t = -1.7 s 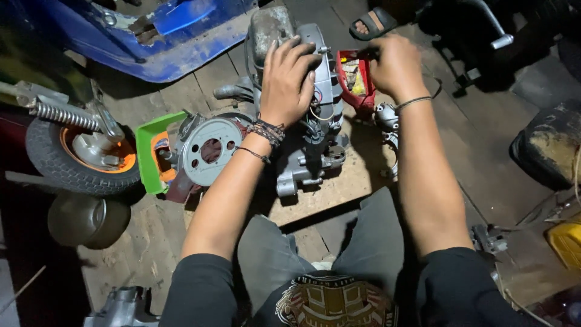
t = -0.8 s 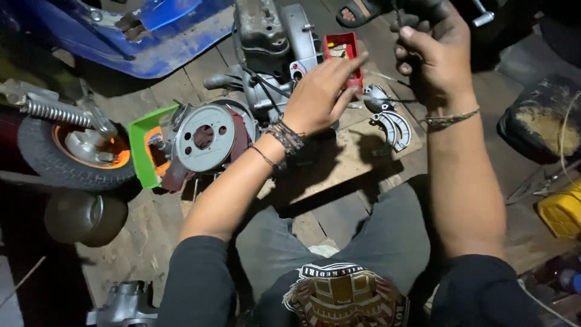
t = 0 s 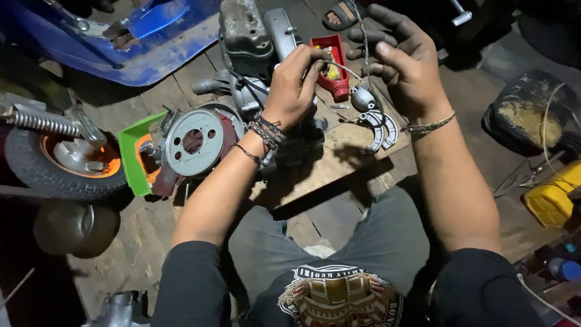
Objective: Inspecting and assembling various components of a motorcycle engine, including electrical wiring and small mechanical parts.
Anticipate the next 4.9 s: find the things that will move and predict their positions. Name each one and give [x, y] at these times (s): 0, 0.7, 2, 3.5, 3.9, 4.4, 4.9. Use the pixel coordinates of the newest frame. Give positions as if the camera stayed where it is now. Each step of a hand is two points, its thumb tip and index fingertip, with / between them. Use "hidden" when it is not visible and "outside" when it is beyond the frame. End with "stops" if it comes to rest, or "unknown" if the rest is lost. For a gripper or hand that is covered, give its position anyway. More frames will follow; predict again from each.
thin twisted metal cable: [367, 65] [374, 53] [329, 68] [329, 67] [332, 69] [341, 61] [331, 63]
left hand: [320, 64]/[325, 58] [323, 68]/[327, 54] [290, 89]/[279, 83] [277, 93]/[267, 93] stops
right hand: [380, 50]/[374, 9] [373, 46]/[361, 30] [331, 66]/[340, 57] [324, 69]/[344, 63] [326, 75]/[339, 63] [337, 64]/[357, 60] [328, 64]/[347, 58]

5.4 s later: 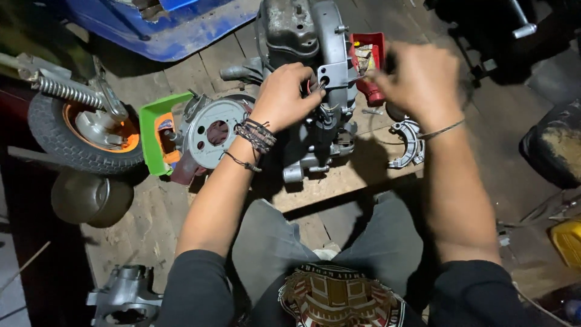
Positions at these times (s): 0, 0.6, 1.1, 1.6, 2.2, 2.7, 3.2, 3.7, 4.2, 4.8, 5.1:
thin twisted metal cable: [381, 76] [371, 77] [385, 66] [376, 74] [388, 74] [372, 69] [374, 58] [384, 58] [373, 70] [365, 65] [370, 60]
right hand: [378, 75]/[395, 60] [368, 74]/[390, 67] [380, 68]/[405, 64] [375, 71]/[394, 65] [385, 75]/[406, 70] [367, 68]/[387, 65] [365, 59]/[385, 51] [378, 57]/[401, 60] [366, 70]/[383, 59] [366, 64]/[389, 60] [369, 60]/[392, 60]

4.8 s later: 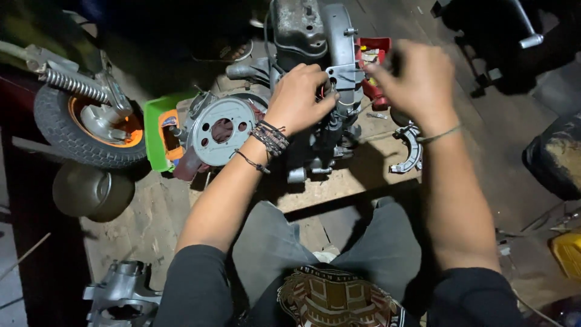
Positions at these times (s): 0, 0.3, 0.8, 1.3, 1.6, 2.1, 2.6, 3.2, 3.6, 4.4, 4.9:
thin twisted metal cable: [377, 67] [382, 62] [384, 65] [388, 60] [385, 67] [431, 49] [427, 49] [441, 37] [446, 33] [450, 39] [436, 45]
right hand: [377, 66]/[401, 63] [381, 62]/[405, 63] [375, 62]/[392, 51] [392, 59]/[416, 59] [371, 63]/[390, 59] [367, 68]/[368, 67] [363, 62]/[367, 62] [367, 60]/[373, 57] [372, 54]/[375, 51] [371, 62]/[380, 55] [373, 62]/[373, 62]

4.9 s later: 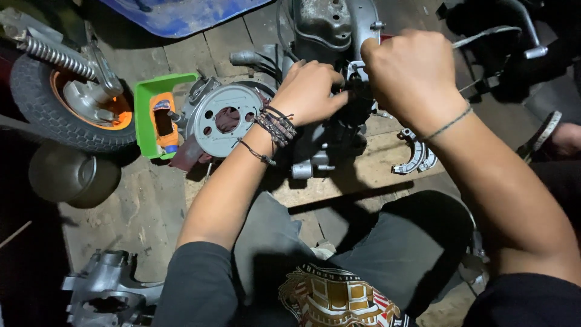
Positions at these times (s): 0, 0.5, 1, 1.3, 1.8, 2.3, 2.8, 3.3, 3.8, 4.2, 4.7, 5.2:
thin twisted metal cable: [456, 45] [465, 40] [478, 38] [474, 43] [463, 55] [453, 60] [459, 38] [451, 34] [462, 36] [469, 54] [452, 36] [460, 34]
right hand: [388, 59]/[389, 58] [383, 57]/[391, 54] [396, 50]/[400, 46] [388, 56]/[397, 48] [388, 56]/[390, 54] [379, 68]/[385, 67] [387, 58]/[389, 57] [381, 51]/[383, 49] [380, 51]/[390, 50] [387, 63]/[398, 58] [381, 59]/[385, 57] [379, 56]/[388, 56]

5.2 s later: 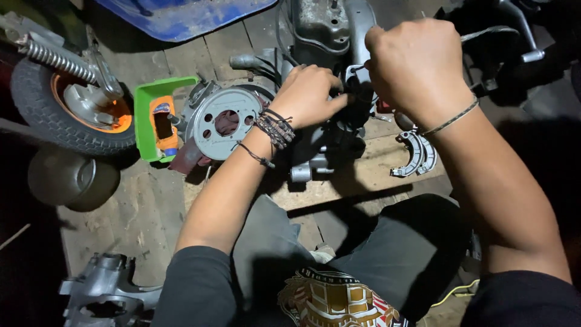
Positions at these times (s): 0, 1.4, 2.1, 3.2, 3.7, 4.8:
thin twisted metal cable: [464, 38] [470, 41] [451, 49] [477, 46] [415, 64] [413, 69]
left hand: [343, 98]/[336, 95] [346, 97]/[339, 73] [343, 97]/[341, 72] [347, 98]/[339, 69] [348, 96]/[340, 70] [345, 67]/[341, 65]
right hand: [383, 59]/[393, 59] [389, 55]/[397, 49] [379, 61]/[384, 60] [390, 53]/[399, 42] [415, 54]/[436, 60] [405, 67]/[424, 71]

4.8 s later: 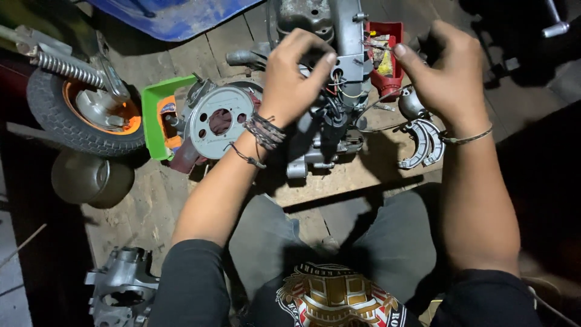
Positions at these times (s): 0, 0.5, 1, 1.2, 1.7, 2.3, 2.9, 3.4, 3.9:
thin twisted metal cable: [409, 55] [391, 66] [396, 55] [362, 60] [237, 60] [259, 75] [252, 74] [263, 74] [254, 80]
left hand: [331, 57]/[328, 55] [351, 71]/[346, 53] [299, 29]/[307, 18] [275, 22]/[280, 4] [304, 45]/[303, 40] [322, 60]/[321, 49] [312, 56]/[311, 49] [318, 60]/[319, 56] [317, 58]/[319, 53]
right hand: [400, 53]/[421, 55] [396, 74]/[388, 52] [412, 73]/[412, 55] [389, 81]/[381, 72] [380, 66]/[371, 51] [367, 63]/[365, 36] stops

